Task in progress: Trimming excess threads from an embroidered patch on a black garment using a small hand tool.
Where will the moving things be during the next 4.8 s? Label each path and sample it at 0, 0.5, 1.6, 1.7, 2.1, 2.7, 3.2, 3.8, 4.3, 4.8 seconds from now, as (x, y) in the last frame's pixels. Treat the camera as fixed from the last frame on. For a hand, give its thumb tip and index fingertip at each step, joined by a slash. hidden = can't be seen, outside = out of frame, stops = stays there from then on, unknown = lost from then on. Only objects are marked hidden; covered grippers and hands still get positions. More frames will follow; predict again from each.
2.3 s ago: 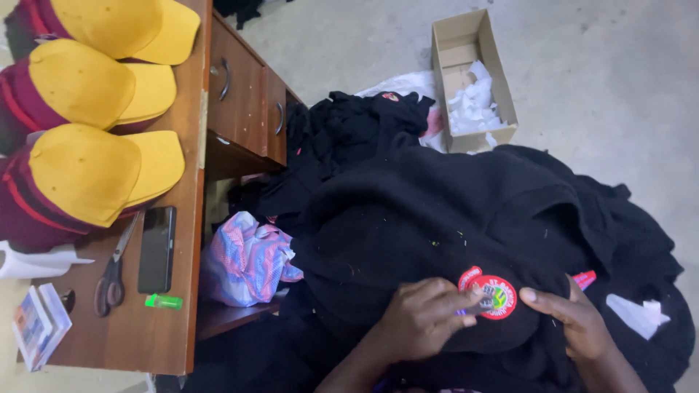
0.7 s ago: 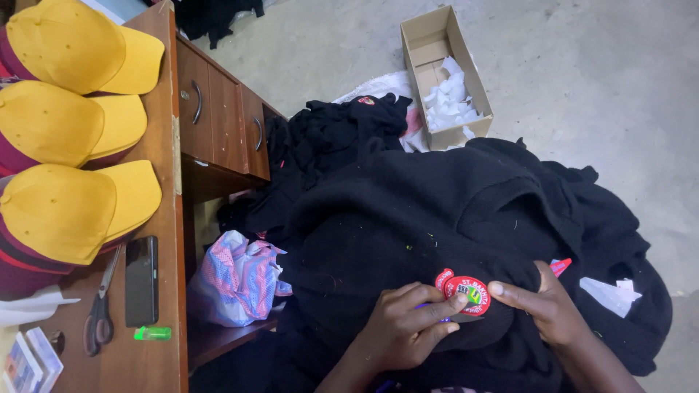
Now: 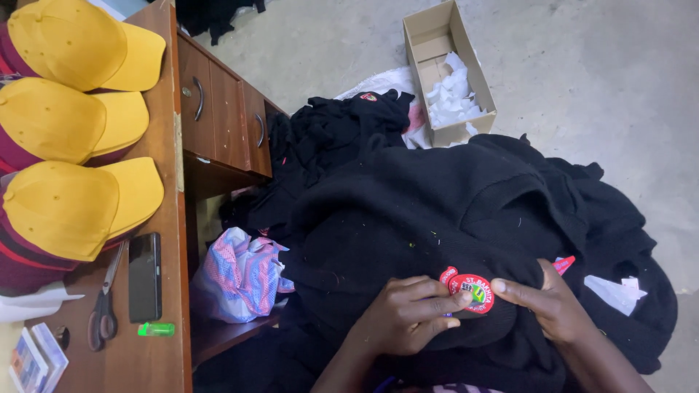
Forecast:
left hand: (458, 322)/(467, 301) (458, 311)/(467, 297) (464, 310)/(459, 283) (466, 309)/(460, 283) (463, 312)/(461, 282) (462, 311)/(462, 281) (461, 310)/(462, 280) (461, 310)/(458, 281) (469, 308)/(460, 283) (470, 310)/(459, 287)
right hand: (489, 285)/(485, 271) (488, 287)/(470, 274) (493, 290)/(483, 266) (494, 290)/(487, 266) (494, 287)/(492, 266) (495, 286)/(492, 262) (493, 287)/(481, 265) (490, 288)/(479, 267) (492, 288)/(484, 265) (494, 283)/(491, 262)

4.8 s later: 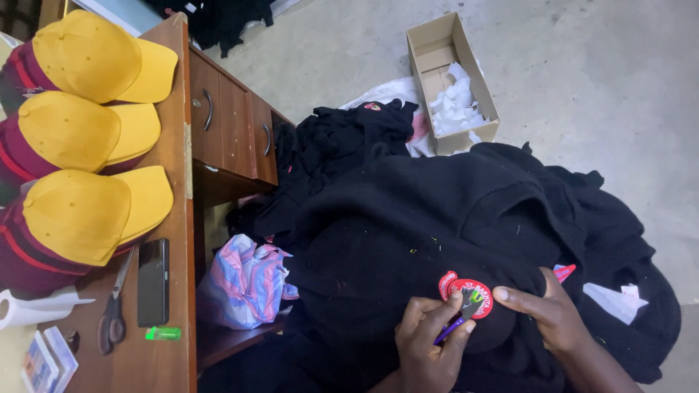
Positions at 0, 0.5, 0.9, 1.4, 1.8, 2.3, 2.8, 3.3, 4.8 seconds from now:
purple thread snips: (454, 323) (450, 329) (458, 339) (454, 335) (454, 332) (454, 330) (453, 330) (454, 332) (427, 333)
right hand: (495, 292)/(493, 272) (494, 292)/(488, 270) (495, 294)/(486, 274) (507, 297)/(499, 280) (499, 295)/(491, 275) (505, 299)/(501, 281) (513, 301)/(503, 287) (505, 299)/(507, 282) (509, 298)/(502, 279)

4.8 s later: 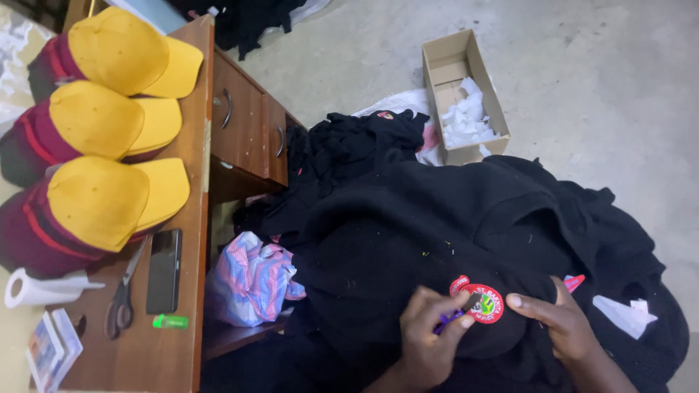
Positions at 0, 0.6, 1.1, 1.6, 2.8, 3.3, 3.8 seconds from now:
purple thread snips: (450, 318) (377, 310) (333, 306) hidden (135, 364) stops
green lighter: (170, 321) (170, 321) (170, 321) (170, 321) (342, 270) (397, 311) (436, 315)
black sweater with red embroidered patch: (462, 260) (458, 264) (453, 230) (425, 249) (462, 258) (461, 260) (447, 257)
left hand: (470, 314)/(466, 294) (388, 249)/(381, 266) (371, 271)/(381, 251) (143, 341)/(132, 348) (360, 268)/(359, 253) (398, 312)/(405, 306) (431, 293)/(445, 324)
right hand: (519, 305)/(513, 286) (526, 308)/(510, 276) (461, 257)/(455, 257) (480, 248)/(470, 237) (529, 304)/(515, 294) (527, 307)/(513, 303) (502, 307)/(489, 284)

